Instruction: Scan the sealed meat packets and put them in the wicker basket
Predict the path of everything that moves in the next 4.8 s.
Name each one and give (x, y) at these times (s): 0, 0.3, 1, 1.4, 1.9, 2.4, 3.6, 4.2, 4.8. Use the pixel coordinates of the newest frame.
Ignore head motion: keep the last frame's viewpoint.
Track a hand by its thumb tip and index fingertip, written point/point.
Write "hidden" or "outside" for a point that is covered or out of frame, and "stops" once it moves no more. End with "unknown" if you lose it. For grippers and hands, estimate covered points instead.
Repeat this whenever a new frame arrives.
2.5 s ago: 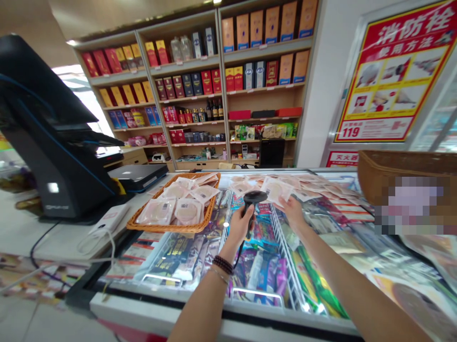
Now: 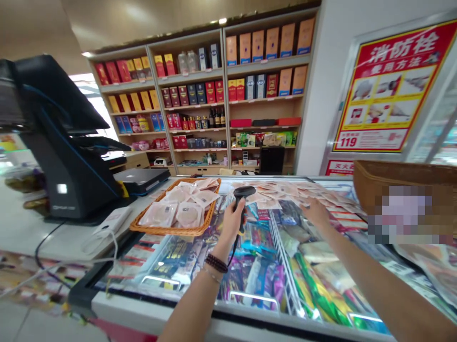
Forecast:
black handheld barcode scanner: (243, 194) (247, 202) (245, 204) (246, 203) (247, 203) (253, 206) (164, 184) (184, 189) (244, 203)
sealed meat packet: hidden hidden (290, 200) (282, 199) (271, 198) (273, 198) hidden hidden hidden
left hand: (246, 196)/(242, 209) (252, 205)/(249, 218) (250, 207)/(247, 218) (251, 206)/(248, 218) (250, 206)/(247, 218) (255, 210)/(250, 223) (167, 185)/(170, 201) (185, 192)/(187, 207) (248, 205)/(244, 218)
right hand: (300, 204)/(301, 199) (293, 208)/(293, 208) (287, 202)/(305, 204) unknown

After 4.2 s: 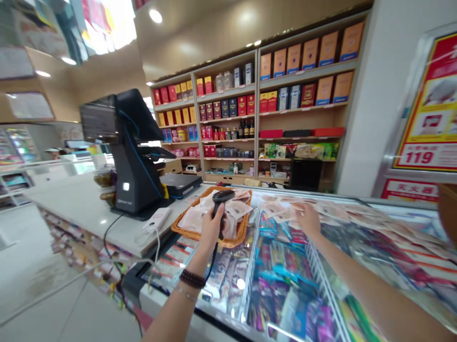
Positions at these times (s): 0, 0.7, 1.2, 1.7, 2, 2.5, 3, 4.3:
black handheld barcode scanner: (222, 198) (282, 221) (279, 221) (278, 219) (289, 225) (298, 228) (298, 227) (196, 191)
sealed meat packet: hidden (305, 223) (303, 228) (307, 222) (307, 218) (308, 219) (307, 219) (235, 183)
left hand: (225, 201)/(223, 216) (288, 223)/(281, 237) (285, 223)/(279, 237) (284, 223)/(278, 237) (295, 230)/(287, 243) (301, 235)/(293, 247) (302, 235)/(293, 248) (198, 193)/(198, 207)
right hand: (295, 210)/(292, 205) (300, 223)/(316, 222) (301, 238)/(309, 229) (308, 223)/(314, 222) (314, 220)/(321, 220) (316, 218)/(317, 221) (317, 220)/(316, 222) (237, 174)/(238, 175)

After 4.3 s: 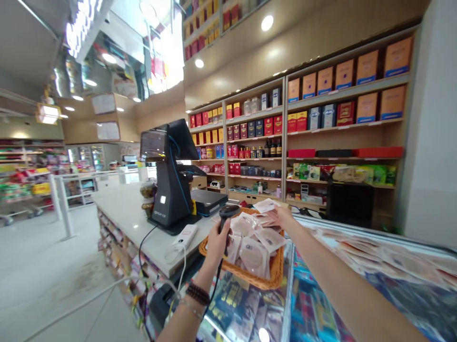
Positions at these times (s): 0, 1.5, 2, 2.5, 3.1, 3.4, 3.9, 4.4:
black handheld barcode scanner: (228, 213) (324, 259) (335, 262) (356, 273) (335, 253) (282, 219) (221, 214) (259, 219)
sealed meat packet: hidden hidden hidden hidden (387, 276) (332, 231) (257, 208) hidden
left hand: (232, 216)/(229, 230) (333, 265)/(326, 283) (348, 272)/(337, 287) (368, 287)/(350, 301) (345, 261)/(331, 276) (289, 225)/(281, 238) (226, 217)/(222, 233) (265, 225)/(257, 237)
right hand: (269, 197)/(269, 198) (387, 267)/(404, 278) unknown

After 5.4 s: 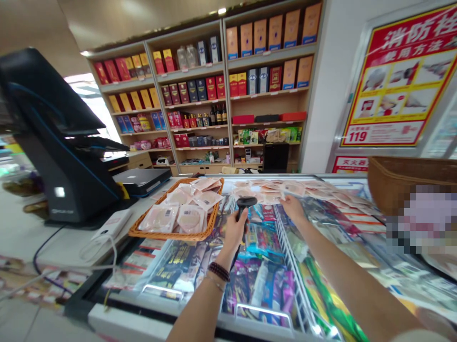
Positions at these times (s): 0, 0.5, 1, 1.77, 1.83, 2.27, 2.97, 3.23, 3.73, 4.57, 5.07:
black handheld barcode scanner: (245, 203) (260, 208) (260, 207) (256, 204) (254, 203) (198, 184) (148, 195) (185, 189) (240, 199) (243, 205) (249, 209)
sealed meat packet: (271, 198) (274, 199) (269, 198) (271, 200) (271, 200) (242, 179) (202, 185) hidden hidden hidden hidden
left hand: (248, 206)/(245, 219) (264, 214)/(257, 225) (263, 213)/(257, 224) (260, 211)/(255, 223) (257, 209)/(252, 221) (201, 188)/(201, 200) (150, 200)/(155, 214) (188, 194)/(189, 209) (244, 201)/(241, 215) (246, 209)/(243, 222) (252, 214)/(246, 227)

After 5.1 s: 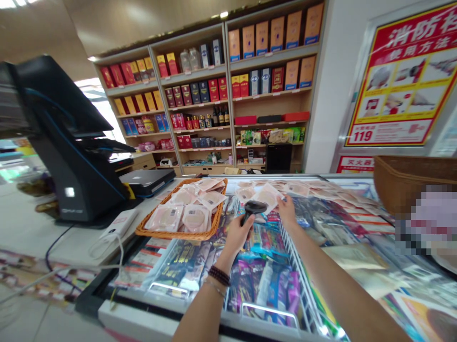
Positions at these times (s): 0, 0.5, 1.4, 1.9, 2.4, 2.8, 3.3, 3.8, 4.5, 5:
black handheld barcode scanner: (253, 208) (247, 202) (149, 191) (174, 190) (237, 198) (247, 205) (245, 205) (243, 205) (249, 204) (254, 206)
sealed meat packet: (268, 198) (270, 198) (196, 189) hidden hidden hidden hidden hidden hidden hidden
left hand: (257, 213)/(250, 227) (250, 206)/(246, 218) (150, 194)/(156, 209) (176, 193)/(179, 208) (241, 200)/(239, 213) (250, 208)/(247, 221) (248, 208)/(245, 221) (246, 208)/(243, 220) (250, 209)/(248, 222) (258, 214)/(251, 225)
right hand: (273, 191)/(278, 194) (275, 192)/(281, 196) (193, 176)/(196, 176) (237, 181)/(239, 182) (275, 194)/(272, 193) (267, 205)/(268, 203) (267, 205)/(270, 206) unknown

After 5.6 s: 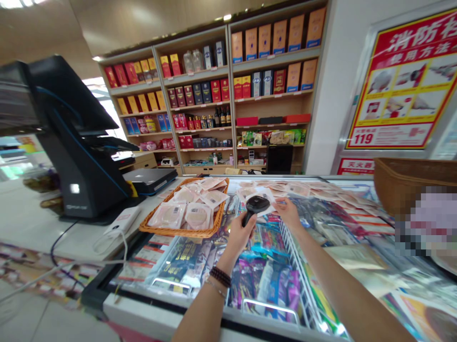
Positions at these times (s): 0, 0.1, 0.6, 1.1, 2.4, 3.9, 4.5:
black handheld barcode scanner: (256, 205) (254, 205) (217, 187) (146, 191) (251, 203) (253, 204) (247, 200)
sealed meat packet: (264, 200) (264, 201) (254, 188) (197, 186) hidden hidden hidden
left hand: (259, 213)/(252, 225) (258, 212)/(251, 224) (222, 192)/(220, 203) (150, 194)/(153, 210) (256, 206)/(251, 219) (256, 208)/(250, 222) (250, 204)/(246, 216)
right hand: (267, 201)/(276, 202) (267, 201)/(276, 202) (260, 189)/(267, 188) (200, 177)/(203, 175) (281, 193)/(290, 198) (270, 198)/(280, 198) (276, 201)/(282, 201)

